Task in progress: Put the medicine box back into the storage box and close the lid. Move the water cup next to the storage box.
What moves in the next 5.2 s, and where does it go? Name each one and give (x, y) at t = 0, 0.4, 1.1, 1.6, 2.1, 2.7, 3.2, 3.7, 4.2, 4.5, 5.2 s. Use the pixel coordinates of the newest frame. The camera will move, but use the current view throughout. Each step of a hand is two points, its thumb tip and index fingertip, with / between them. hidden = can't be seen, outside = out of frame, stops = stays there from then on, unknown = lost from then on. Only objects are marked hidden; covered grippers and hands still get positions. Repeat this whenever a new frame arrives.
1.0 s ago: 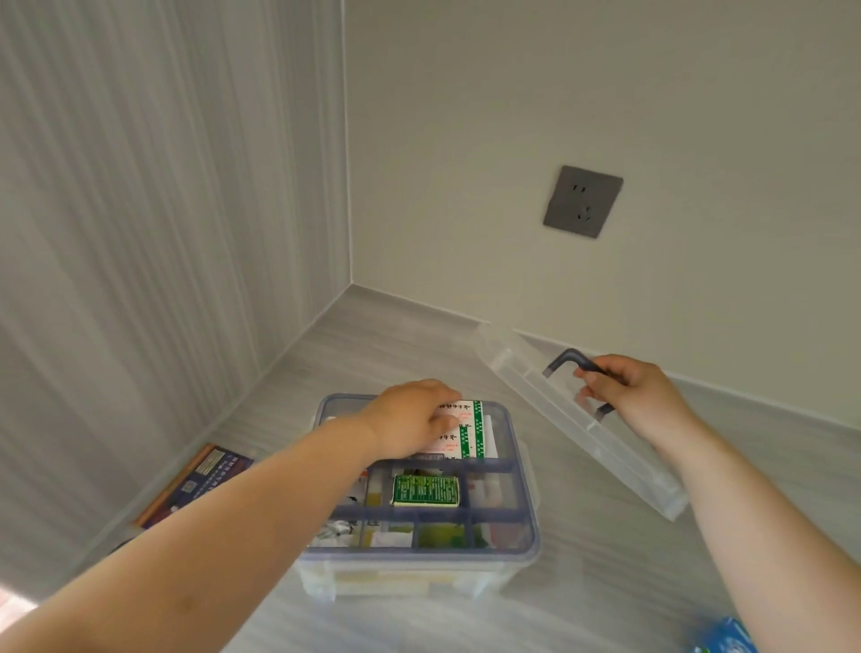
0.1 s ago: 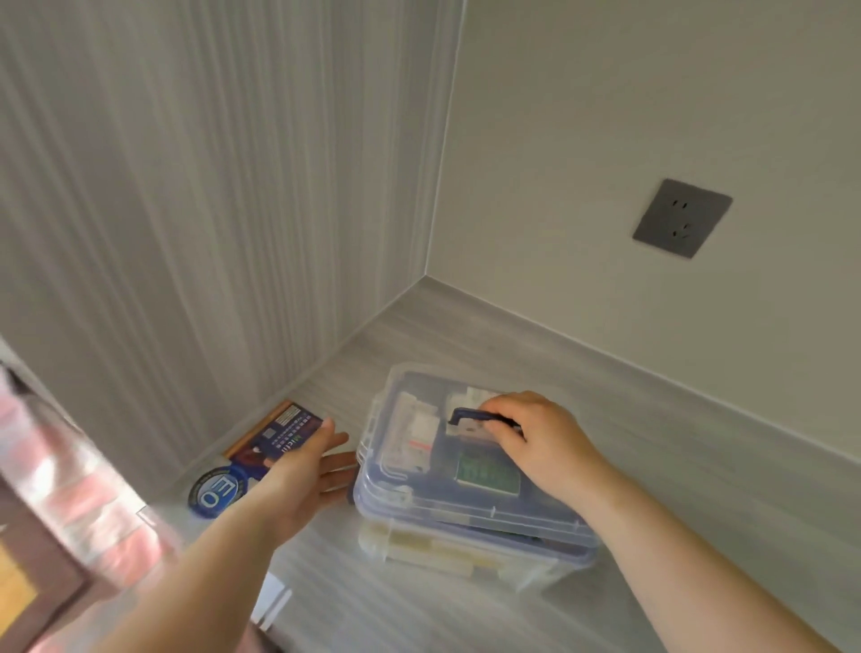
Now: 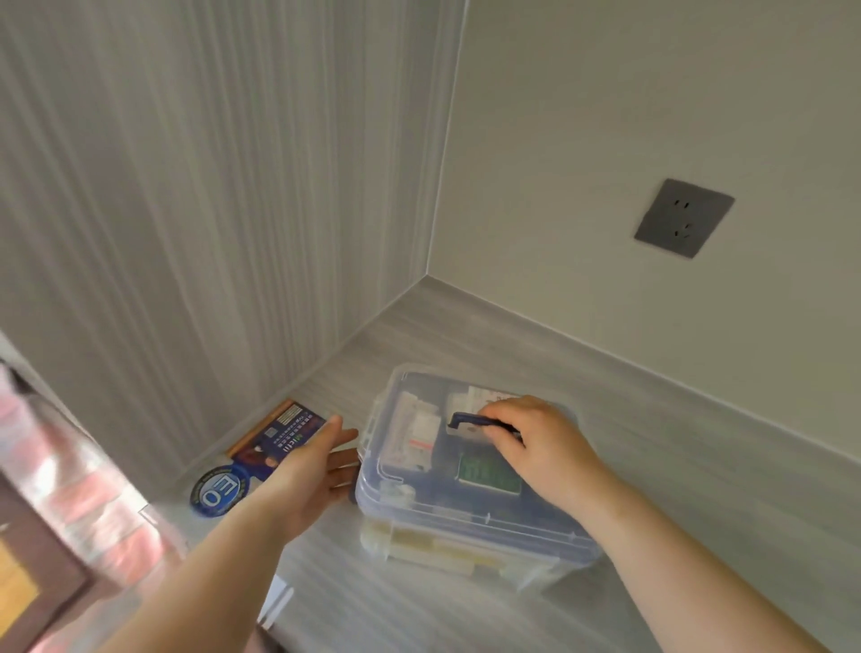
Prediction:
clear plastic storage box: (474, 501) (474, 501) (474, 501) (474, 501) (466, 489) (437, 387) (419, 314) stops
clear lid with dark blue handle: (474, 451) (474, 457) (475, 457) (487, 456) (481, 454) (440, 361) (425, 285) (442, 286) stops
blue and green medicine box: outside outside outside outside outside outside outside outside outside outside (703, 652)
left hand: (341, 417)/(361, 433) (377, 417)/(367, 403) (388, 431)/(382, 395) (447, 438)/(447, 389) (472, 519)/(460, 465) (472, 435)/(456, 387) (469, 314)/(457, 293) (485, 459)/(486, 460) (503, 506)/(499, 486) (528, 515)/(506, 506) outside
right hand: (482, 413)/(467, 409) (472, 431)/(457, 414) (468, 406)/(464, 371) (574, 448)/(613, 438) (578, 471)/(584, 454) (530, 349)/(540, 335) (498, 333)/(504, 314) outside/(774, 623) outside outside outside

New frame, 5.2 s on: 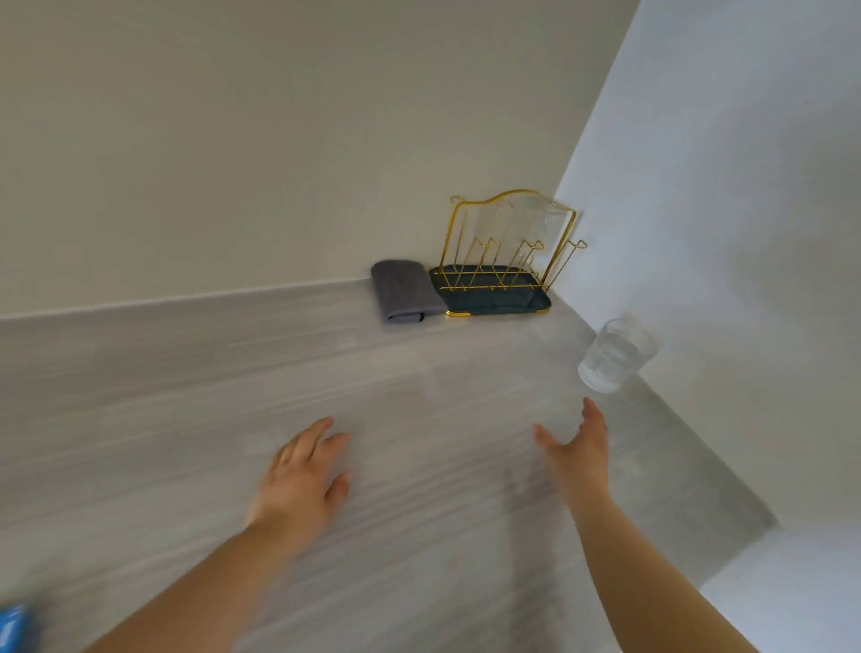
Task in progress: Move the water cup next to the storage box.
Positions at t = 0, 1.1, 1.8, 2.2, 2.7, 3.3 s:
clear ribbed glass cup: (616, 355) (615, 346) (399, 407) (93, 554) outside outside
left hand: (349, 459)/(345, 417) (402, 430)/(393, 396) (367, 479)/(350, 388) (74, 620)/(51, 510) outside/(48, 583) outside
right hand: (532, 425)/(580, 398) (586, 346)/(641, 338) (369, 454)/(410, 368) outside/(98, 499) outside/(111, 578) outside/(241, 568)

